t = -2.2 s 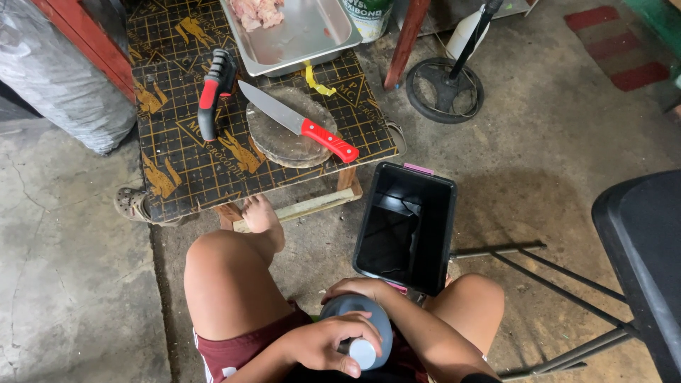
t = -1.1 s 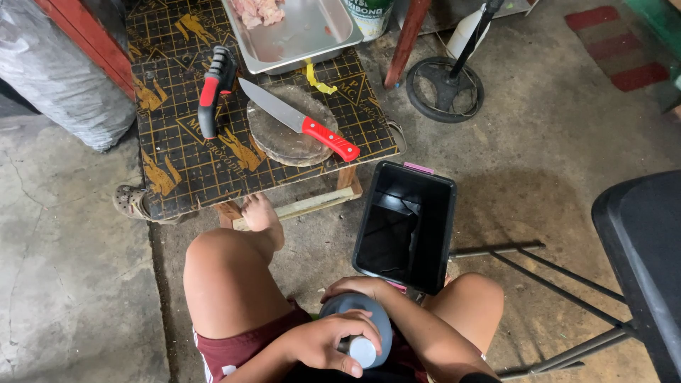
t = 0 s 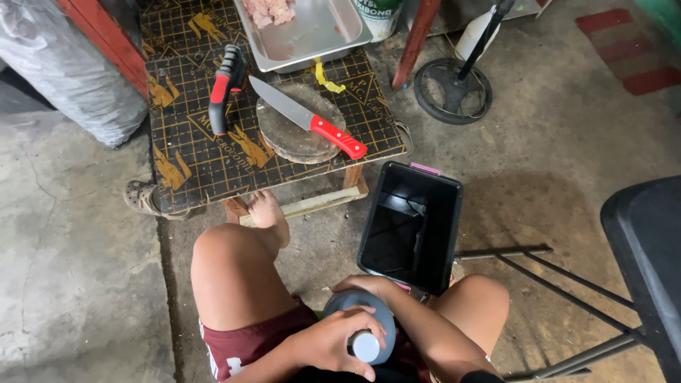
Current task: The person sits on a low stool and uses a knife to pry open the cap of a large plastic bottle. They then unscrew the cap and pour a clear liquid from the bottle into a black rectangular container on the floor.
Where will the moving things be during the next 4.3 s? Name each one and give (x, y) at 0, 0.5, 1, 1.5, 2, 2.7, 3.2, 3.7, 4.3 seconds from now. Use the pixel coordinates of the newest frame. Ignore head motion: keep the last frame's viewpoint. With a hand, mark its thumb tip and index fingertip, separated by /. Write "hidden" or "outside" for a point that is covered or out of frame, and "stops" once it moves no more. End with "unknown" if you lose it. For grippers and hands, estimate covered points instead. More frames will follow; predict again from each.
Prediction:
left hand: (371, 379)/(379, 345) (370, 380)/(380, 346) (356, 369)/(391, 335) (368, 380)/(380, 343) (358, 371)/(394, 329) (367, 379)/(379, 351) outside/(381, 342) (373, 369)/(385, 342) (376, 373)/(382, 342)

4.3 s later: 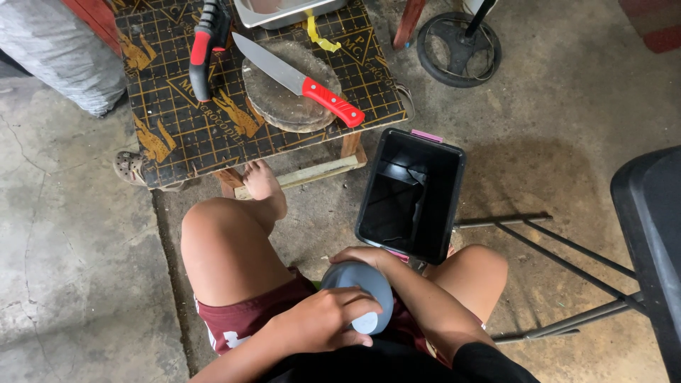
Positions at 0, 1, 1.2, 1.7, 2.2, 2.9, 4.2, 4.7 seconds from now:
white bottle cap: (364, 321) (337, 280) (315, 257) (267, 215) (256, 212) (211, 115) (215, 131) (215, 131)
left hand: (372, 345)/(378, 314) (343, 299)/(353, 269) (299, 263)/(332, 252) (241, 214)/(276, 203) (241, 223)/(262, 189) (225, 122)/(208, 98) (324, 331)/(333, 296) (354, 344)/(338, 328)

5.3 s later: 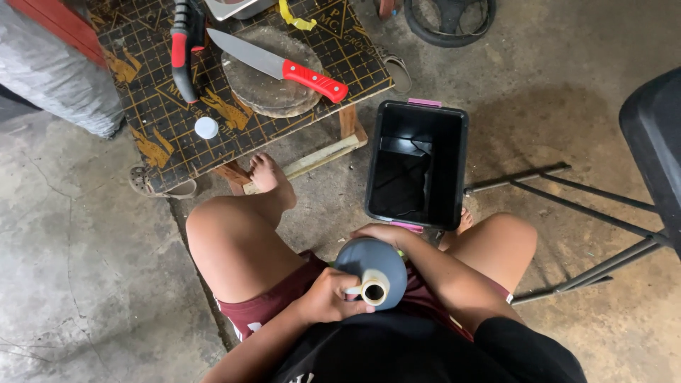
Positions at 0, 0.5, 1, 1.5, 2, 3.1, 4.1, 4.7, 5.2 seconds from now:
large plastic jug of dark liquid: (371, 272) (370, 273) (376, 268) (373, 266) (373, 269) (360, 251) (366, 219) (384, 231) (379, 231)
black rectangular container with pink clips: (416, 165) (418, 168) (416, 164) (401, 161) stops
left hand: (375, 309)/(344, 300) (373, 311)/(346, 306) (377, 304)/(346, 301) (378, 305)/(351, 301) (377, 307)/(353, 304) (370, 267)/(340, 276) (373, 228)/(350, 244) (387, 261)/(370, 262) (384, 248)/(359, 262)
right hand: (350, 233)/(348, 241) (428, 201)/(429, 204) (441, 210)/(458, 210) (409, 219)/(417, 224) (385, 231)/(397, 245) (366, 218)/(360, 229) (396, 204)/(371, 209) (410, 211)/(390, 214) (415, 213)/(387, 215)

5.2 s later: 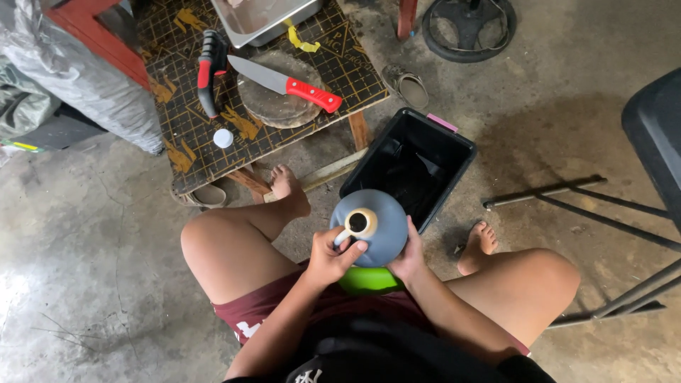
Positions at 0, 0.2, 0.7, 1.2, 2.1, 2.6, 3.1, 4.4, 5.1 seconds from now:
large plastic jug of dark liquid: (369, 228) (366, 226) (362, 219) (358, 217) (365, 213) (362, 214) (360, 210) stops
left hand: (365, 240)/(342, 253) (364, 238)/(338, 252) (365, 226)/(341, 239) (376, 200)/(357, 208) (388, 194)/(377, 190) (389, 194)/(380, 180) stops
right hand: (409, 213)/(384, 216) (406, 210)/(380, 213) (393, 208)/(375, 211) (377, 224)/(361, 226) (372, 216)/(353, 221) (360, 247)/(354, 238) (365, 225)/(351, 229) (350, 252)/(348, 227) (347, 258)/(349, 230)

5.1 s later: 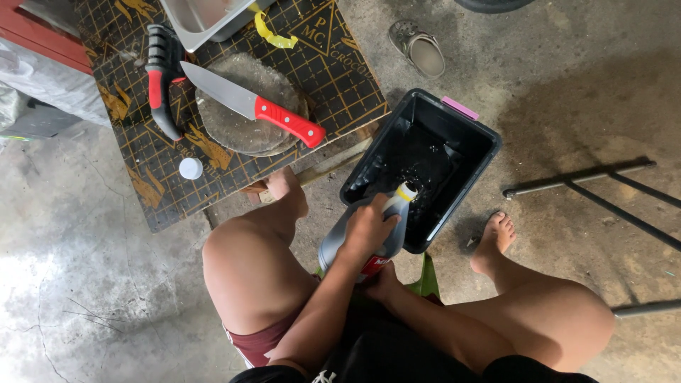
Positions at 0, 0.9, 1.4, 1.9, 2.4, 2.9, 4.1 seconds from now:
right hand: (350, 295)/(352, 256) (347, 293)/(351, 261) (347, 293)/(350, 267) (345, 293)/(348, 272) (367, 258)/(357, 253) (380, 233)/(354, 237) (369, 248)/(354, 250)

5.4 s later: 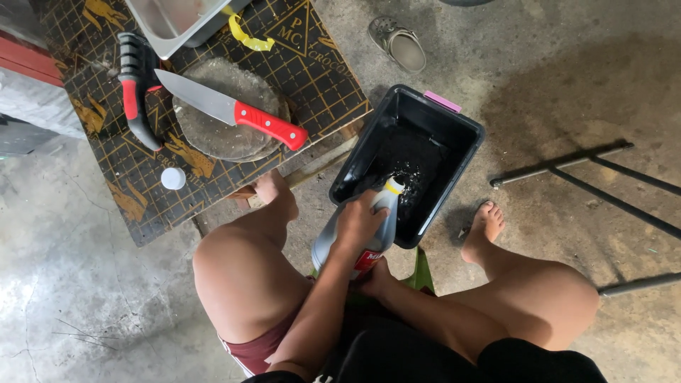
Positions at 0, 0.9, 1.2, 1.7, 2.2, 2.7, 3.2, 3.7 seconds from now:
right hand: (362, 245)/(346, 249) (362, 245)/(345, 248) (362, 244)/(345, 248) (363, 245)/(347, 249) (362, 245)/(347, 249) (361, 247)/(346, 248) (361, 251)/(345, 256) (381, 250)/(357, 257)

